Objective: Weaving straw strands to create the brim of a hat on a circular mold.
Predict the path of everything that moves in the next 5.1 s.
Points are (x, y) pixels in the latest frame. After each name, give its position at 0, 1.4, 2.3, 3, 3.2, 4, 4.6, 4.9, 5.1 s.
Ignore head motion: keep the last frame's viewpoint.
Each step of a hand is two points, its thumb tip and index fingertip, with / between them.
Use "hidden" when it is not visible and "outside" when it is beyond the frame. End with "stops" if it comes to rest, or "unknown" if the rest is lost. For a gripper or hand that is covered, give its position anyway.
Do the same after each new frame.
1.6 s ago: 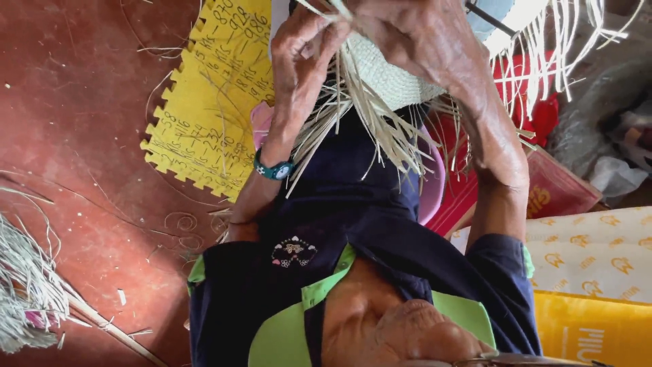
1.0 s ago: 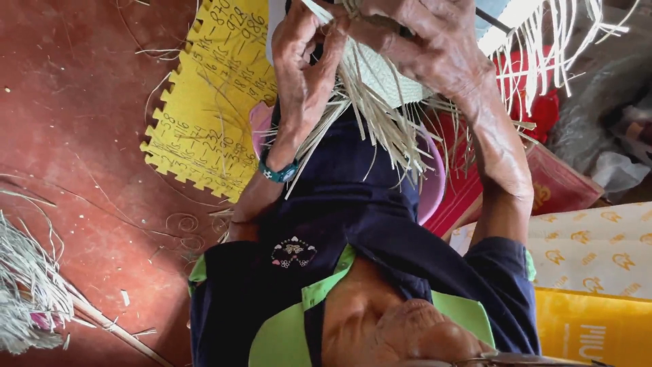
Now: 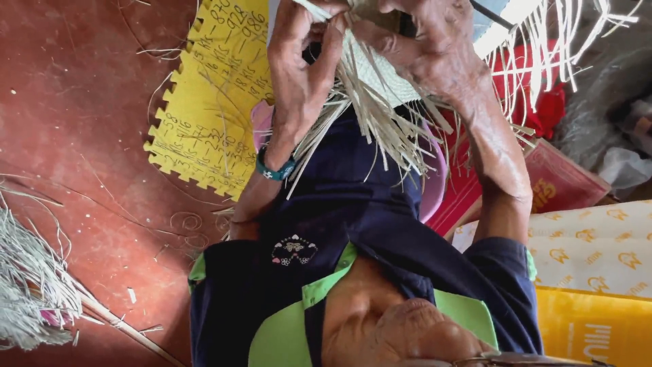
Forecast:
woven straw hat on circular mold: (448, 22) (455, 22) (454, 17) (454, 6) outside outside outside outside outside
left hand: (335, 23)/(335, 16) (350, 19)/outside (356, 22)/(341, 7) (322, 37)/(315, 38) (324, 46)/(317, 26) (331, 36)/(331, 31) (336, 30)/(344, 28) (337, 33)/(344, 30) (331, 34)/(339, 31)
right hand: (359, 25)/(366, 17) (362, 17)/(361, 2) (367, 27)/outside (297, 123)/(289, 123) (306, 146)/(289, 142) (347, 9)/(352, 2) (355, 18)/(357, 19) (357, 8)/(360, 2) outside

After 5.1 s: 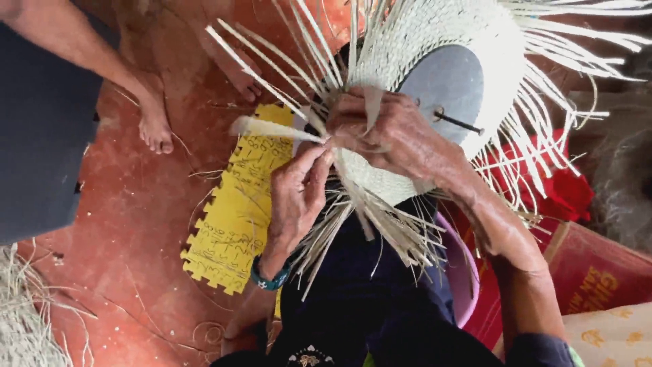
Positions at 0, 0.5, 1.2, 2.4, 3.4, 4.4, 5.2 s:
left hand: (325, 160)/(332, 157) (331, 149)/(333, 145) (331, 144)/(331, 143) (329, 141)/(332, 143) (334, 142)/(338, 138) (334, 129)/(329, 123) (349, 141)/(347, 132)
right hand: (336, 133)/(340, 136) (343, 139)/(340, 144) (320, 134)/(331, 133) (344, 146)/(340, 142) (351, 137)/(352, 135) (364, 111)/(360, 111) (377, 154)/(362, 151)

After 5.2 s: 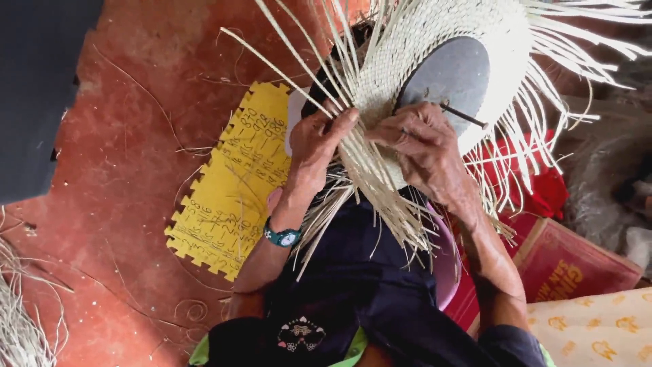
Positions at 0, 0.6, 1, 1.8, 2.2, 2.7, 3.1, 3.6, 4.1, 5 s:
left hand: (356, 121)/(353, 112) (351, 123)/(344, 112) (355, 112)/(348, 116) (336, 129)/(339, 125) (336, 133)/(340, 127) (335, 130)/(341, 123) (333, 129)/(343, 126) (340, 121)/(336, 118) (338, 125)/(335, 125) (338, 119)/(340, 103)
right hand: (385, 136)/(370, 132) (365, 118)/(359, 106) (323, 189)/(330, 180) (367, 109)/(367, 93) (359, 112)/(349, 101) (343, 121)/(335, 106) (338, 111)/(342, 105) (338, 115)/(335, 108) (340, 102)/(335, 102) (341, 94)/(351, 81)

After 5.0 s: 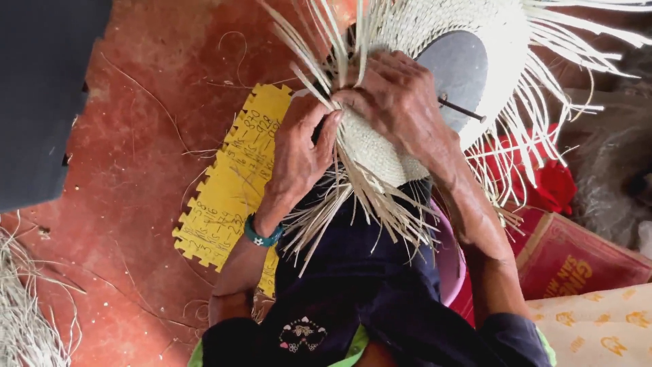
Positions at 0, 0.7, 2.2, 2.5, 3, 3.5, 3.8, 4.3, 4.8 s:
left hand: (337, 119)/(338, 103) (344, 112)/(344, 112) (349, 115)/(331, 135) (353, 116)/(350, 107) (342, 110)/(335, 112) (329, 122)/(329, 122) (333, 120)/(333, 131) (329, 121)/(332, 128) (326, 122)/(340, 117)
right hand: (338, 94)/(348, 81) (346, 89)/(352, 60) (368, 124)/(368, 114) (379, 123)/(367, 111) (357, 117)/(366, 119) (345, 151)/(333, 150) (351, 117)/(345, 99) (340, 117)/(337, 103) (335, 109)/(332, 92)

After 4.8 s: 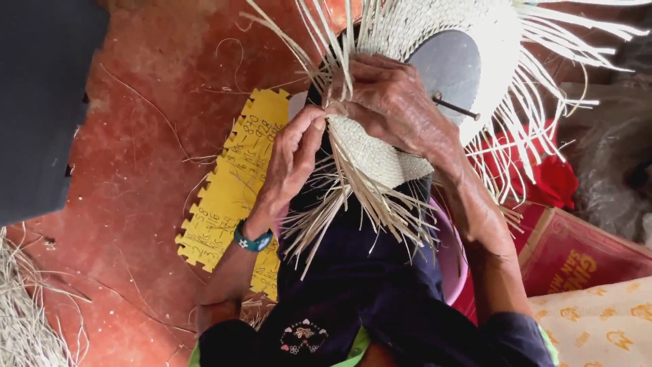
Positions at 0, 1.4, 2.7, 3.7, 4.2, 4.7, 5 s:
woven straw hat on circular mold: (428, 82) (429, 81) (435, 81) (439, 83) (442, 83) (445, 88) (441, 96)
left hand: (320, 123)/(335, 118) (331, 113)/(329, 117) (340, 110)/(341, 106) (341, 109)/(342, 114) (336, 106)/(332, 121) (341, 105)/(330, 120) (351, 105)/(348, 113)
right hand: (327, 110)/(325, 93) (333, 101)/(331, 83) (353, 87)/(345, 84) (351, 101)/(344, 73) (357, 101)/(349, 96) (379, 114)/(376, 121) (484, 175)/(486, 147)

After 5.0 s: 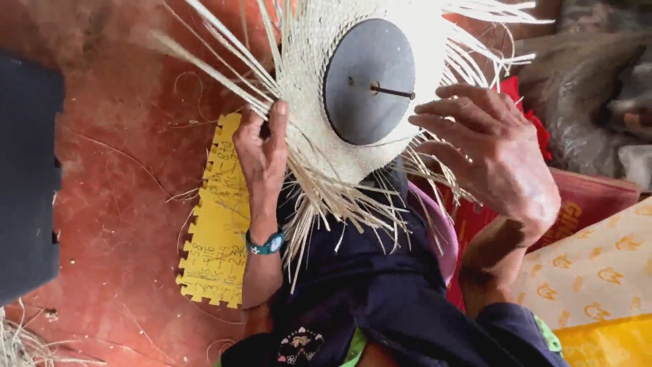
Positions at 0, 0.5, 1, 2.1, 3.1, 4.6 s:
woven straw hat on circular mold: (367, 80) (356, 80) (337, 74) (339, 72) (343, 72) (350, 72)
single straw strand: hidden (401, 146) (277, 114) (264, 113) (269, 112) (305, 79)
left hand: (283, 107)/(287, 116) (280, 112)/(285, 114) (272, 129)/(260, 118) (242, 125)/(246, 118) (218, 188)/(219, 179) (268, 123)/(271, 120)
right hand: (418, 145)/(411, 117) (417, 152)/(407, 142) (274, 116)/(275, 118) (268, 105)/(270, 104) (268, 96)/(270, 101) (266, 112)/(250, 100)

